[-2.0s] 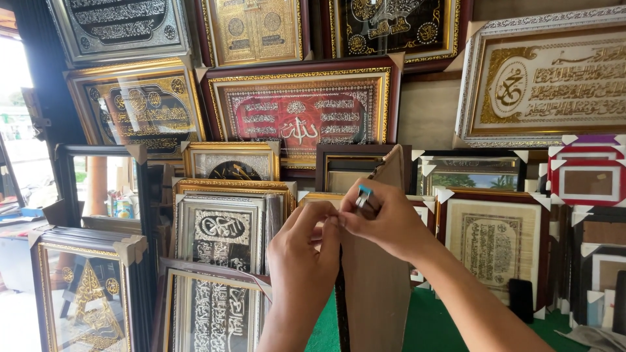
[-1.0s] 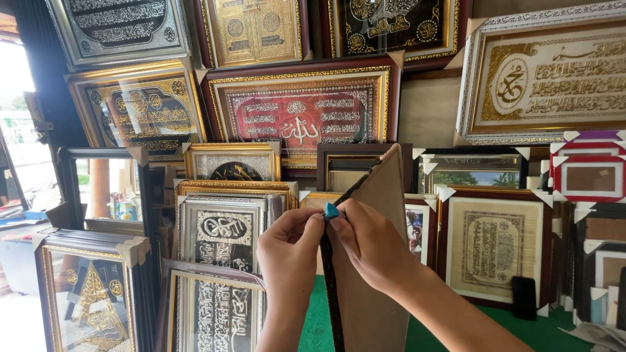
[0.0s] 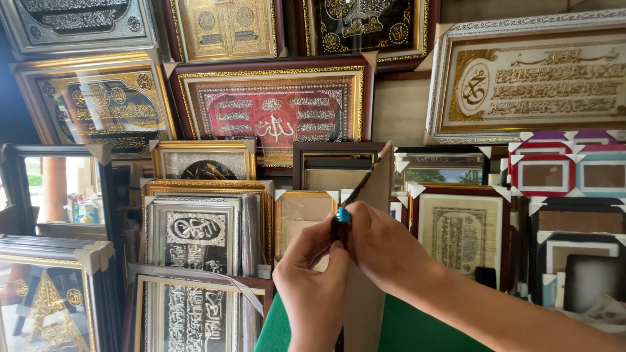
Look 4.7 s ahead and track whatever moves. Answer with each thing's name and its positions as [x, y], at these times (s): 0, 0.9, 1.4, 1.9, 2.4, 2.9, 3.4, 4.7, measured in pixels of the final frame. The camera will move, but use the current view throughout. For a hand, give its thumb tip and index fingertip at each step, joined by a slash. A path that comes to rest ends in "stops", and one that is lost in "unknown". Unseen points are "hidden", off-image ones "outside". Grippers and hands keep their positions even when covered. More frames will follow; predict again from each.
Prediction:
landscape painting on plywood board: [362, 293] [364, 280] [362, 279] [362, 288] [362, 294] [361, 268] [340, 248] outside
blue and silver stapler: [343, 218] [393, 241] [352, 205] [347, 214] [340, 217] [378, 227] [412, 214] outside
left hand: [334, 248]/[337, 223] [334, 244]/[335, 219] [328, 243]/[332, 216] [333, 241]/[334, 218] [327, 246]/[330, 222] [340, 247]/[323, 216] [299, 211]/[297, 202] outside
right hand: [342, 232]/[352, 229] [363, 218]/[363, 228] [349, 216]/[360, 227] [339, 228]/[347, 231] [334, 231]/[344, 233] [360, 226]/[361, 234] [392, 190]/[408, 164] outside

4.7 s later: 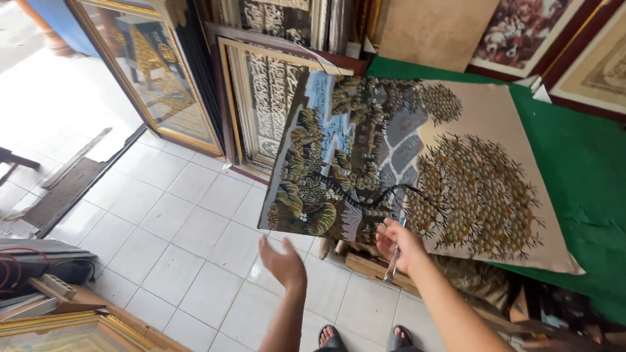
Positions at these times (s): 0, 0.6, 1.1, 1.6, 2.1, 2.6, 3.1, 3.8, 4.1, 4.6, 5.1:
landscape painting on plywood board: [396, 168] [397, 161] [397, 161] [397, 161] [397, 161] [397, 161] [403, 154] [490, 74] [497, 50] [491, 51] [491, 47]
blue and silver stapler: [396, 252] [468, 256] [492, 259] [485, 263] [469, 247] [451, 241] [463, 230] outside outside outside outside
left hand: [283, 240]/[263, 237] [368, 241]/[355, 221] [400, 266]/[383, 232] [392, 274]/[382, 235] [370, 267]/[376, 228] [364, 260]/[372, 230] [391, 203]/[397, 198] outside outside outside outside
right hand: [387, 229]/[384, 221] [464, 232]/[458, 225] [480, 237]/[471, 230] [471, 240]/[466, 232] [456, 250]/[453, 241] [443, 245]/[441, 239] [436, 231]/[430, 210] outside outside outside outside

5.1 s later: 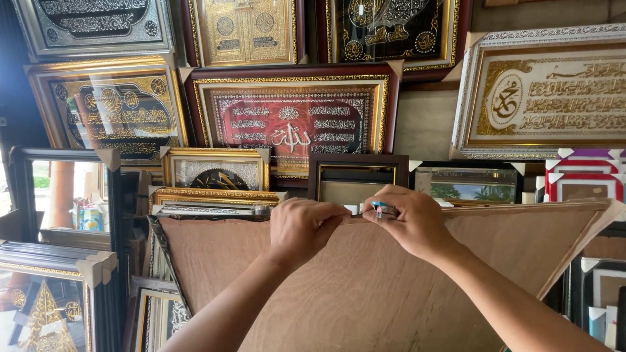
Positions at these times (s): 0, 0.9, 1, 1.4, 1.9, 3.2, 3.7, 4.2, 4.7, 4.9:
landscape painting on plywood board: [367, 293] [355, 293] [354, 294] [350, 290] [347, 286] [345, 286] [353, 291] [358, 288] [361, 284] [360, 282]
blue and silver stapler: [385, 210] [386, 237] [384, 237] [375, 239] [367, 208] [362, 211] [378, 212] [350, 210] [364, 226] [351, 213]
left hand: [338, 217]/[343, 215] [350, 214]/[344, 226] [351, 215]/[346, 224] [341, 209]/[340, 205] [346, 205]/[335, 219] [337, 212]/[340, 212] [330, 216]/[338, 200] [319, 208]/[318, 211] [320, 204]/[320, 206] [312, 204]/[315, 206]
right hand: [366, 215]/[363, 212] [374, 213]/[363, 218] [372, 214]/[359, 215] [368, 226]/[359, 214] [361, 216]/[365, 229] [355, 224]/[366, 225] [358, 223]/[359, 203] [333, 213]/[331, 206] [343, 215]/[339, 213] [339, 210]/[335, 204]

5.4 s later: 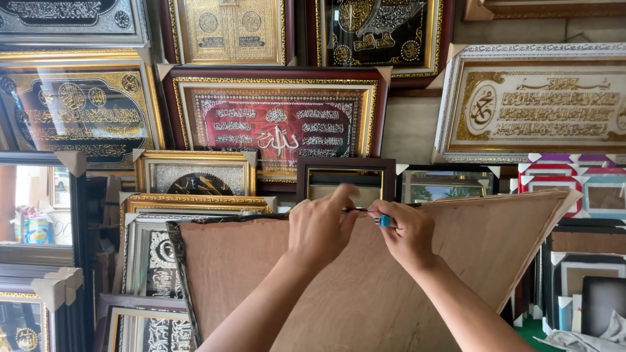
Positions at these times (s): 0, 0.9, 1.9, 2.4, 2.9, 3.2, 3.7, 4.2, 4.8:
landscape painting on plywood board: [357, 286] [351, 286] [344, 286] [339, 288] [352, 296] [353, 299] [360, 299] [364, 303] [371, 307]
blue and silver stapler: [386, 222] [380, 211] [368, 208] [369, 206] [390, 215] [396, 238] [397, 216] [389, 220] [391, 219]
left hand: [353, 214]/[354, 200] [350, 204]/[346, 205] [346, 207]/[347, 208] [347, 209]/[347, 209] [355, 214]/[355, 209] [354, 218]/[357, 213] [359, 220]/[372, 211] [350, 228]/[359, 216] [349, 223]/[355, 223]
right hand: [375, 207]/[371, 211] [375, 218]/[382, 215] [367, 218]/[380, 221] [373, 232]/[381, 220] [375, 221]/[377, 208] [377, 220]/[374, 225] [383, 224]/[386, 217] [375, 227]/[376, 214] [375, 227]/[383, 207]

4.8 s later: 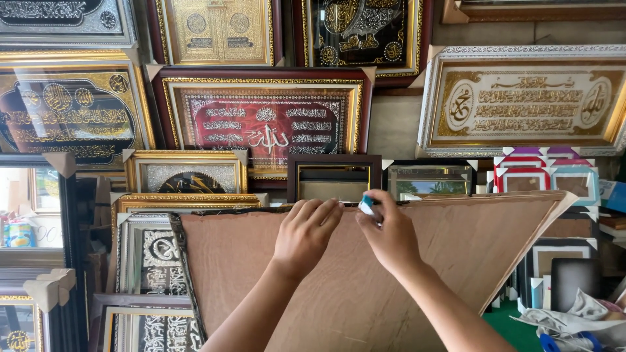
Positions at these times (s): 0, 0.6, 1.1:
landscape painting on plywood board: [354, 284] [351, 282] [397, 304]
blue and silver stapler: [371, 208] [447, 219] [525, 299]
left hand: [333, 212]/[339, 212] [330, 217]/[341, 195] [390, 237]/[404, 237]
right hand: [357, 216]/[364, 197] [431, 223]/[439, 216] [507, 260]/[502, 259]

